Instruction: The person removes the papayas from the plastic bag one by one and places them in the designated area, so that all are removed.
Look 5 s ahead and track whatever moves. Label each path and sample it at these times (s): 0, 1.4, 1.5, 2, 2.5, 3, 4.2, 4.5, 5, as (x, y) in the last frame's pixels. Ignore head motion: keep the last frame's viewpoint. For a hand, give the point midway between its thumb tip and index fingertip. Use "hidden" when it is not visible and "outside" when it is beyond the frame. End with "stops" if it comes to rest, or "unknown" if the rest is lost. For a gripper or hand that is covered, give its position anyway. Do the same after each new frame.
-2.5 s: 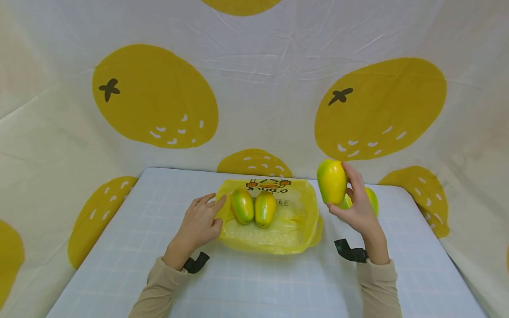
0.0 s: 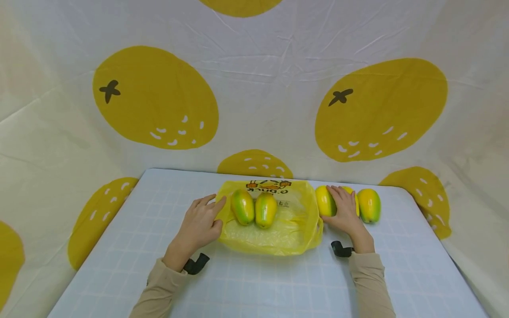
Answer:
right hand: (326, 203) (330, 195) (331, 193) (335, 184) (320, 184) (287, 183) (259, 206) (259, 209) (260, 210)

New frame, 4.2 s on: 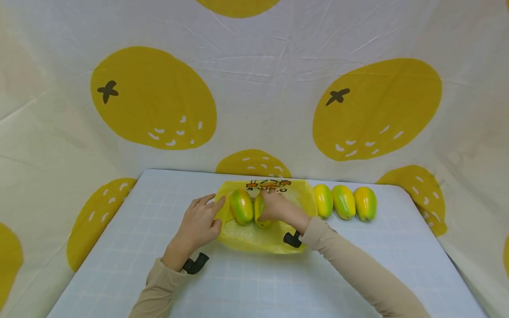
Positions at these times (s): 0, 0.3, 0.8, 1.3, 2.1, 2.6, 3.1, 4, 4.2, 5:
yellow-green papaya: (261, 209) (260, 209) (261, 208) (262, 205) (265, 200) (274, 200) (292, 201) (337, 220) (337, 226) (333, 238)
right hand: (258, 205) (259, 208) (259, 209) (258, 203) (264, 198) (273, 199) (300, 202) (348, 223) (347, 228) (339, 237)

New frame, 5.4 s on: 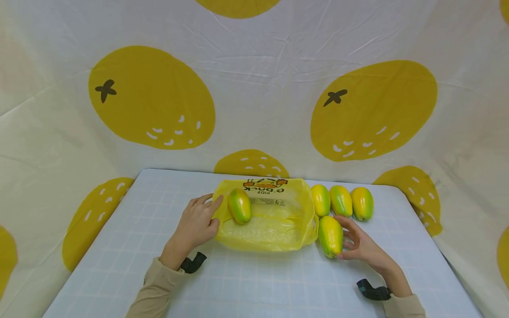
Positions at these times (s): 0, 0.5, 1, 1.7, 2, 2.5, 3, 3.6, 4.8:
right hand: (336, 237) (336, 236) (342, 228) (329, 208) (315, 200) (284, 192) (258, 191) (238, 204) (237, 212)

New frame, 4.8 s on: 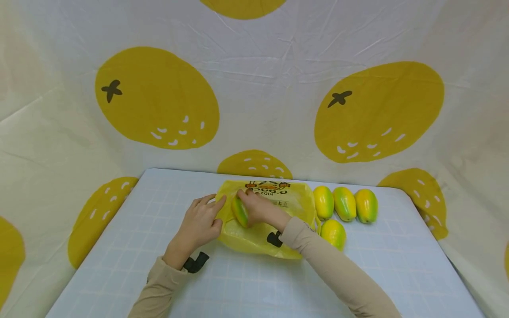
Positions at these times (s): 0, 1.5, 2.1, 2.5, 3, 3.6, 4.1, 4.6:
yellow-green papaya: (241, 210) (262, 204) (286, 200) (317, 196) (352, 203) (361, 225) (359, 237) (357, 239)
right hand: (240, 212) (261, 209) (293, 207) (328, 205) (364, 211) (370, 231) (366, 243) (364, 243)

